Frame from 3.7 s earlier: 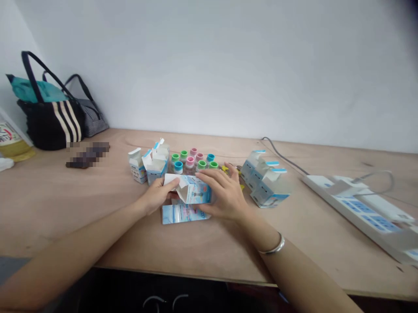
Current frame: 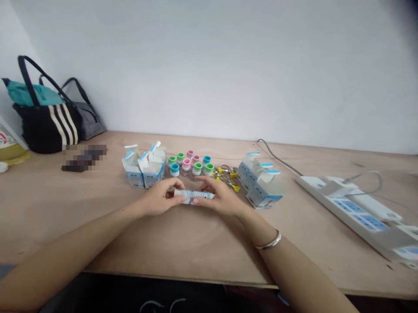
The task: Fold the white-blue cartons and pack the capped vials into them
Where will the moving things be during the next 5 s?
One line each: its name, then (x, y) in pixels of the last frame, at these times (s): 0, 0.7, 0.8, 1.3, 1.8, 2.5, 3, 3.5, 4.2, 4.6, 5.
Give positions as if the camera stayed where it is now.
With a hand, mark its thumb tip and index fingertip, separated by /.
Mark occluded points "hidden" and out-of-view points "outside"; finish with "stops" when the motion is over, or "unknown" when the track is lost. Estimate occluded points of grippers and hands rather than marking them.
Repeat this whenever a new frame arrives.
white-blue carton with pink print: (193, 197) (192, 202) (193, 201) (190, 197) (192, 196) (190, 198) (192, 197) (187, 184) (186, 188) (186, 191) (187, 193)
left hand: (184, 198)/(183, 192) (182, 189)/(180, 194) (182, 188)/(181, 194) (179, 195)/(178, 190) (178, 198)/(179, 191) (179, 192)/(177, 189) (182, 199)/(182, 186) (185, 204)/(179, 189) (182, 199)/(180, 168) (182, 201)/(183, 170) (181, 199)/(191, 187)
right hand: (195, 200)/(194, 178) (196, 218)/(186, 188) (196, 218)/(187, 189) (189, 210)/(190, 191) (189, 208)/(190, 188) (189, 209)/(189, 189) (189, 209)/(186, 187) (190, 195)/(200, 167) (186, 200)/(193, 175) (196, 183)/(196, 173) (196, 184)/(203, 179)

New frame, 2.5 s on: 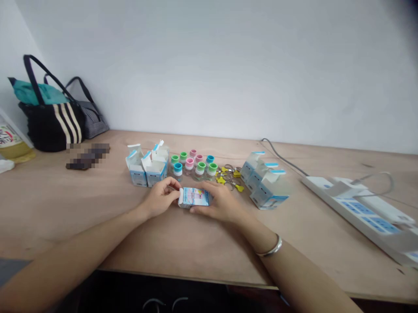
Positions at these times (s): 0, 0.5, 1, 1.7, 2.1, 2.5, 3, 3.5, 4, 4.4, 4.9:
white-blue carton with pink print: (195, 197) (196, 196) (191, 183) (191, 188) (191, 191) (192, 192) (187, 193) (186, 193) (187, 196) stops
pink-capped vial: (189, 165) (189, 165) (189, 165) (189, 165) (189, 165) (189, 165) (189, 165) (192, 160) (194, 169) (190, 177) (186, 191)
left hand: (182, 192)/(181, 188) (185, 199)/(185, 185) (189, 204)/(182, 188) (185, 198)/(184, 167) (186, 200)/(187, 170) (185, 199)/(195, 187) (181, 197)/(184, 194) (179, 199)/(186, 195) (180, 199)/(183, 192) (181, 199)/(176, 188) (182, 200)/(187, 187)
right hand: (192, 209)/(192, 189) (193, 209)/(190, 186) (194, 195)/(204, 166) (190, 200)/(197, 174) (200, 183)/(200, 172) (200, 183)/(207, 178) (201, 170)/(198, 168) (193, 159)/(194, 160) (206, 170)/(207, 168) (200, 177)/(202, 176) (194, 186)/(191, 178)

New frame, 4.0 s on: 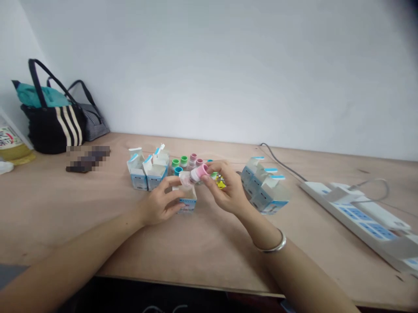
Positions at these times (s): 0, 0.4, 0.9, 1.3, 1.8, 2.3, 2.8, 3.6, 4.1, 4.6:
pink-capped vial: (197, 175) (192, 183) (187, 195) stops
metal clamp with yellow tab: hidden hidden hidden (222, 183) (203, 177) (192, 185) (191, 188) (194, 191) stops
left hand: (180, 203)/(184, 196) (181, 203)/(177, 193) (183, 204)/(188, 191) (182, 203)/(189, 195) (181, 204)/(189, 194) (181, 204)/(189, 192) (182, 205)/(187, 191) (183, 203)/(181, 186) (182, 203)/(188, 193) (182, 203)/(182, 185)
right hand: (206, 175)/(208, 173) (201, 182)/(203, 181) (195, 191)/(192, 183) (221, 190)/(223, 187) (209, 185)/(202, 173) (195, 188)/(191, 171) (193, 186)/(188, 175) (198, 181)/(197, 177) (195, 186)/(196, 186) (203, 178)/(202, 178)

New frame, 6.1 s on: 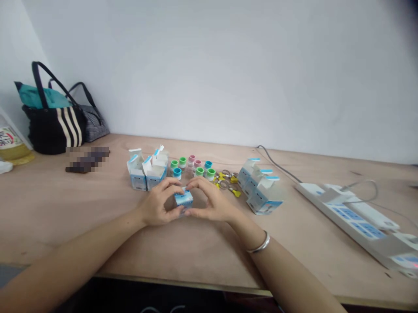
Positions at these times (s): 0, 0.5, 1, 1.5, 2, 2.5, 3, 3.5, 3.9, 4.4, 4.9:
white-blue carton with pink print: (184, 199) (142, 202) (139, 194) (136, 187) stops
white-blue carton: (155, 176) (155, 176) (179, 169) (186, 190) (185, 195) (183, 196) (187, 195) stops
blue-capped vial: (177, 173) (177, 173) (177, 173) (177, 173) (177, 173) (178, 171) (211, 166) (190, 189) (187, 191) stops
metal clamp with yellow tab: hidden hidden hidden hidden hidden hidden hidden hidden hidden (221, 182) (220, 169)
left hand: (180, 206)/(184, 193) (137, 203)/(149, 192) unknown
right hand: (187, 214)/(187, 192) (171, 185)/(164, 176) (183, 177)/(195, 185) (181, 194)/(188, 198) (198, 184)/(201, 188) (188, 185)/(179, 175) (215, 169)/(219, 170) (191, 196)/(194, 192) (192, 191)/(188, 185) (223, 188)/(221, 189) (216, 173)/(219, 178)

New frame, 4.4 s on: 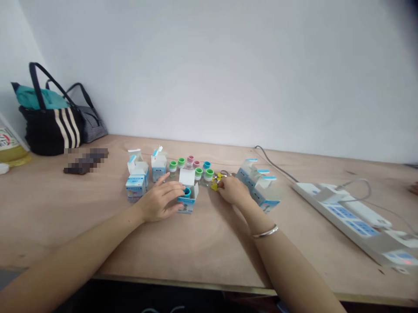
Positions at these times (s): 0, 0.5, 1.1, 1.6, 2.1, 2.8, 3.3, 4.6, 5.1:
white-blue carton: (138, 168) (138, 168) (138, 168) (138, 168) (138, 168) (138, 168) (138, 168) (139, 167) (146, 154)
white-blue carton with pink print: (136, 188) (136, 188) (136, 188) (136, 188) (136, 188) (136, 188) (136, 188) (122, 185) (119, 180)
white-blue carton: (187, 199) (187, 198) (186, 199) (186, 199) (187, 198) (187, 199) (187, 199) (135, 191) (135, 192)
metal clamp with yellow tab: (219, 183) (219, 170) (189, 189) (191, 188) (191, 190) hidden hidden hidden hidden
left hand: (179, 203)/(185, 195) (180, 203)/(185, 195) (180, 203)/(185, 194) (180, 203)/(185, 194) (179, 200)/(180, 188) (180, 200)/(179, 190) (183, 205)/(184, 195) (120, 179)/(128, 175) (130, 192)/(141, 180)
right hand: (222, 188)/(220, 189) (215, 174)/(218, 179) (193, 189)/(194, 194) (191, 190)/(188, 185) (197, 184)/(197, 177) (191, 193)/(193, 190) (189, 203)/(190, 200) (145, 177)/(146, 170) (154, 161)/(149, 161)

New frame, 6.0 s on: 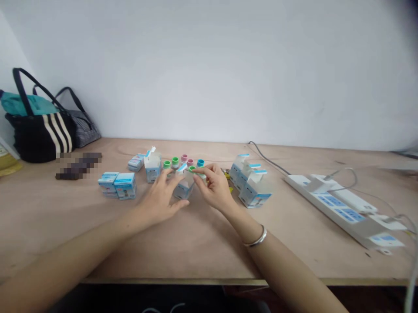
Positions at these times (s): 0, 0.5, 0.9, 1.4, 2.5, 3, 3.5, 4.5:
green-capped vial: (191, 170) (191, 170) (191, 170) (194, 173) (182, 184) stops
metal clamp with yellow tab: hidden hidden hidden hidden hidden (213, 177) (194, 174) (187, 182)
left hand: (185, 200)/(185, 176) (175, 192)/(178, 184) (174, 195)/(176, 190) (176, 193)/(175, 190) (177, 194)/(176, 186) (178, 196)/(182, 185) (179, 195)/(183, 187) (178, 193)/(174, 175)
right hand: (195, 176)/(192, 173) (193, 183)/(192, 173) (191, 183)/(187, 177) (195, 175)/(196, 173) (183, 185)/(178, 177) (218, 181)/(217, 181) (196, 177)/(197, 180) (193, 178)/(189, 174)

